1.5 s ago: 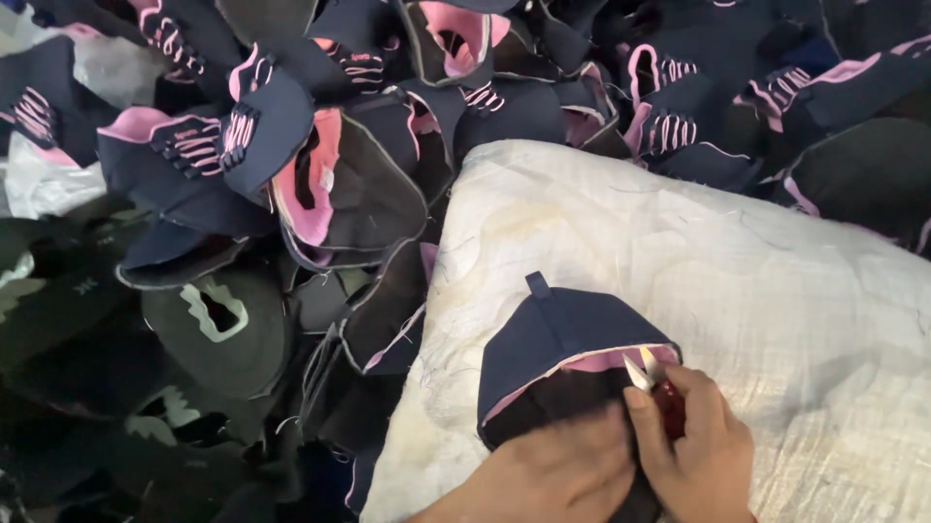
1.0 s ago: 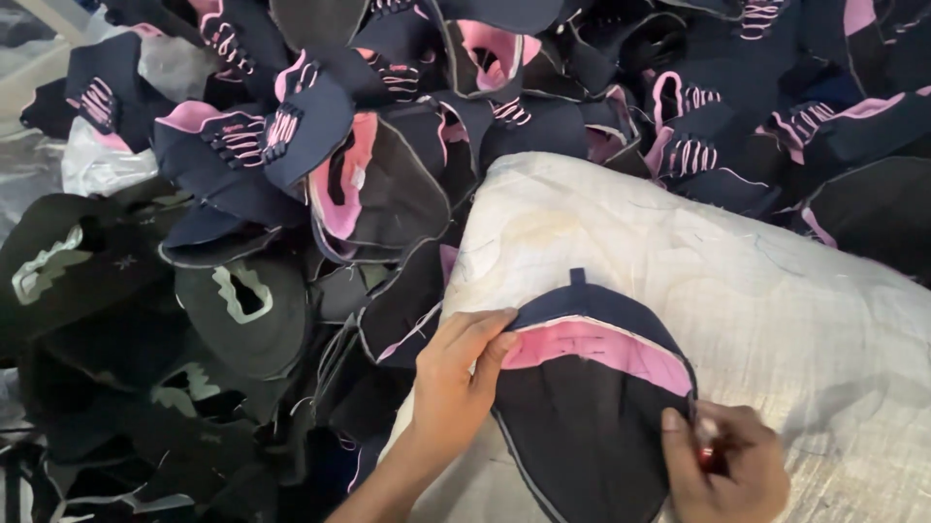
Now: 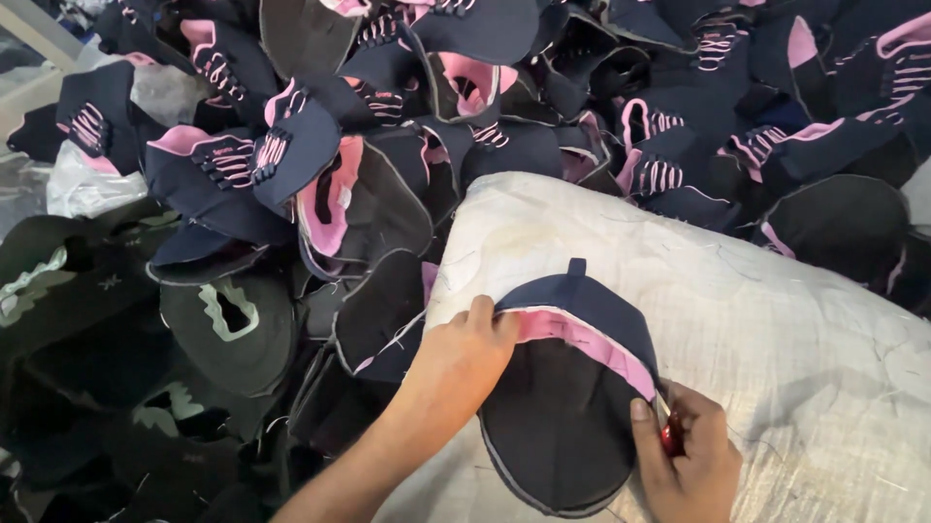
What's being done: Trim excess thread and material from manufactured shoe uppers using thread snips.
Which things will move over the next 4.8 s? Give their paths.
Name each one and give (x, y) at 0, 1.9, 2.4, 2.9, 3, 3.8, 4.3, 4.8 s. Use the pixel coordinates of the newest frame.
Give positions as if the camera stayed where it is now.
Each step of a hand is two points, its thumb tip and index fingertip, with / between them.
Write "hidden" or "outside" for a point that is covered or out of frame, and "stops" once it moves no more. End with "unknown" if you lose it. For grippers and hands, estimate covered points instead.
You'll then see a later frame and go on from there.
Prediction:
red thread snips: (668, 430) hidden hidden hidden hidden (734, 389) (747, 380) (752, 384)
navy and pink shoe upper: hidden hidden hidden (930, 379) (641, 377) (603, 347) (614, 349) (610, 359)
left hand: (487, 346)/(492, 333) (641, 347)/(645, 329) (638, 333)/(648, 321) (590, 258)/(631, 242) (578, 275)/(606, 250) (549, 291)/(561, 264) (556, 304)/(575, 275) (579, 336)/(605, 307)

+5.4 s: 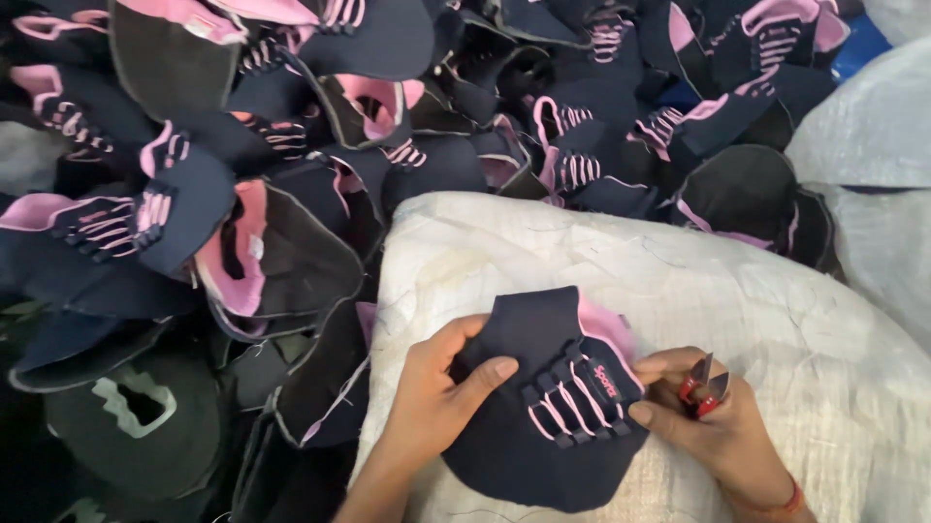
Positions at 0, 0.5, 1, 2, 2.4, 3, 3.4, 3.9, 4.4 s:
red thread snips: (703, 389) (718, 376) (682, 387) (675, 403) (679, 409) (641, 439) (629, 430) (618, 428) (630, 427)
navy and pink shoe upper: (547, 398) (567, 386) (558, 374) (569, 423) (571, 431) stops
left hand: (508, 362)/(499, 326) (631, 479)/(636, 444) (607, 479)/(603, 426) (607, 381)/(597, 345) (594, 406)/(583, 402) (589, 381)/(592, 351) (591, 386)/(597, 382) (577, 384)/(574, 387) (391, 331)/(381, 311)
right hand: (640, 414)/(639, 376) (655, 392)/(672, 331) (612, 399)/(650, 327) (635, 396)/(638, 356) (636, 406)/(637, 367) (625, 460)/(653, 417) (615, 440)/(643, 420) (606, 445)/(634, 418) (616, 449)/(646, 412)

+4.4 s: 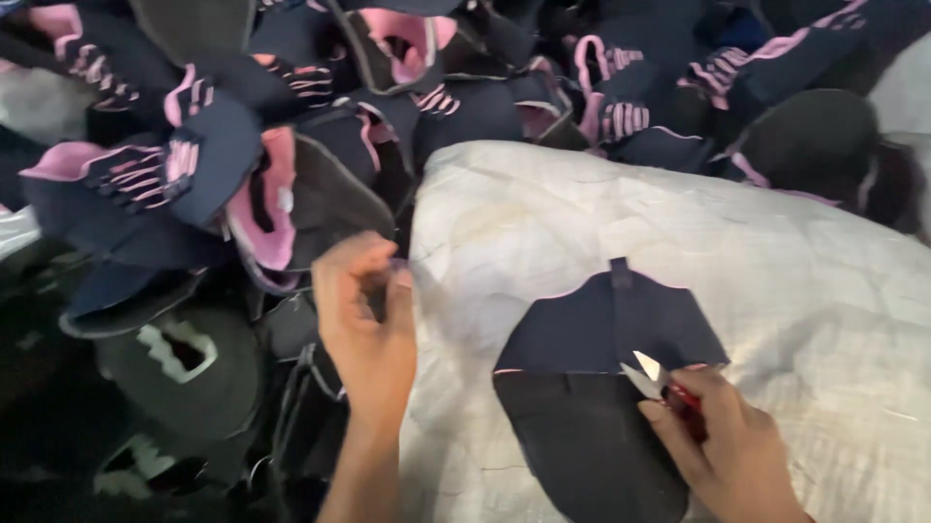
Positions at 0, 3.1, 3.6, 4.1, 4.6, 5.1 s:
red thread snips: (666, 391) hidden hidden hidden hidden (785, 348)
left hand: (413, 283)/(402, 262) (585, 306)/(585, 298) (574, 288)/(578, 281) (537, 281)/(574, 247) (514, 312)/(521, 272) (527, 365)/(519, 348)

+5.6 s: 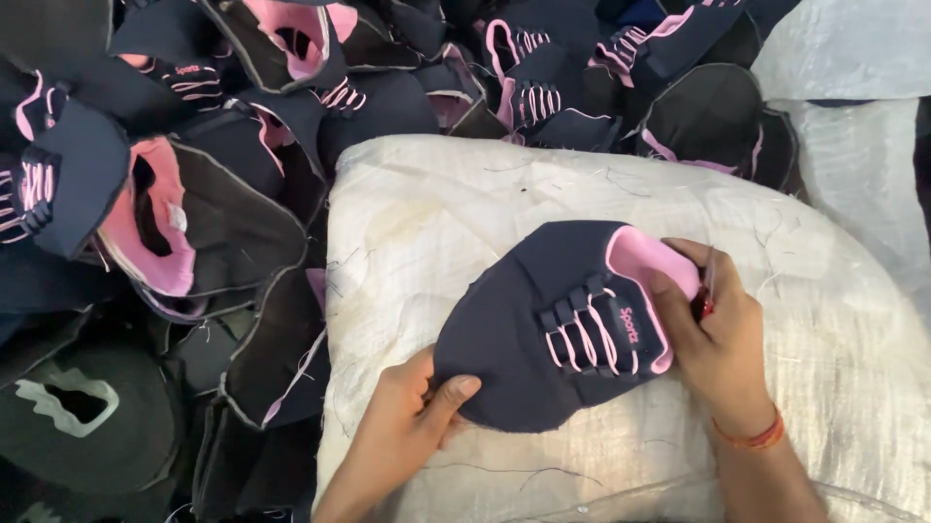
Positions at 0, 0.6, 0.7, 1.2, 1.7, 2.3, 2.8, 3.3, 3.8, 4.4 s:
red thread snips: (707, 296) (705, 301) (703, 301) (752, 384) (603, 323) (627, 303) (616, 329) (614, 330) (622, 345) (615, 333)
navy and pink shoe upper: (560, 325) (562, 312) (560, 312) (564, 335) (529, 329) (536, 272) (526, 258) (516, 269) (518, 272) (517, 276)
left hand: (473, 377)/(469, 376) (386, 329)/(389, 334) (405, 315)/(396, 304) (571, 295)/(554, 231) (543, 292)/(551, 243) (557, 319)/(540, 240) (538, 304)/(533, 235) (536, 318)/(534, 247) stops
right hand: (656, 275)/(672, 247) (658, 272)/(674, 252) (657, 274)/(678, 251) (676, 333)/(717, 311) (575, 325)/(596, 272) (583, 305)/(604, 265) (585, 340)/(621, 292) (588, 339)/(629, 298) (588, 354)/(636, 315) (583, 336)/(625, 298)

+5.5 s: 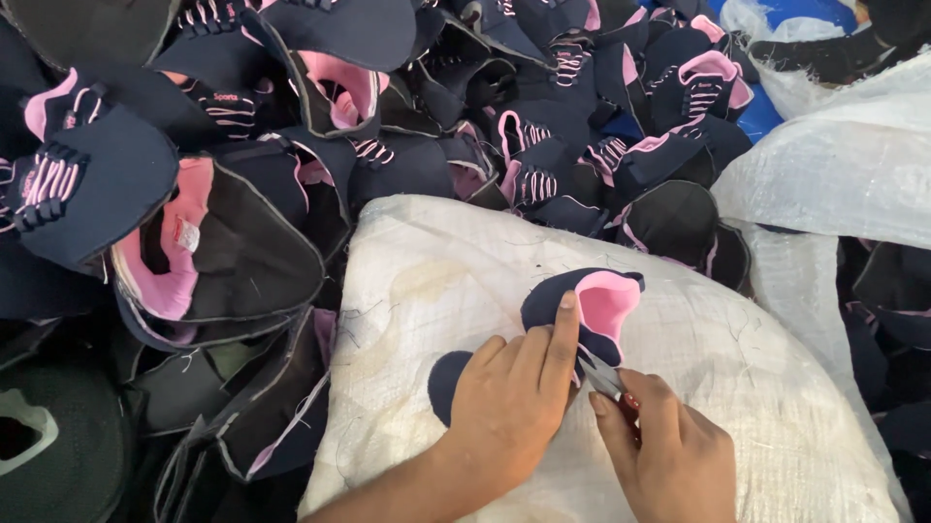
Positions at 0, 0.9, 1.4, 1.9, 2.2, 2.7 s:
red thread snips: (614, 389) (652, 375) (661, 360) (671, 345) (677, 337) (659, 344)
navy and pink shoe upper: (553, 340) (574, 374) (548, 349) (592, 325) (581, 356) (561, 355)
left hand: (566, 366)/(569, 298) (593, 409)/(565, 321) (570, 387)/(559, 270) (624, 479)/(643, 412) (573, 494)/(593, 434) (557, 388)/(548, 343)
right hand: (599, 398)/(633, 379) (611, 364)/(635, 336) (625, 285)/(623, 263) (624, 324)/(666, 289) (642, 325)/(657, 301) (623, 333)/(633, 313)

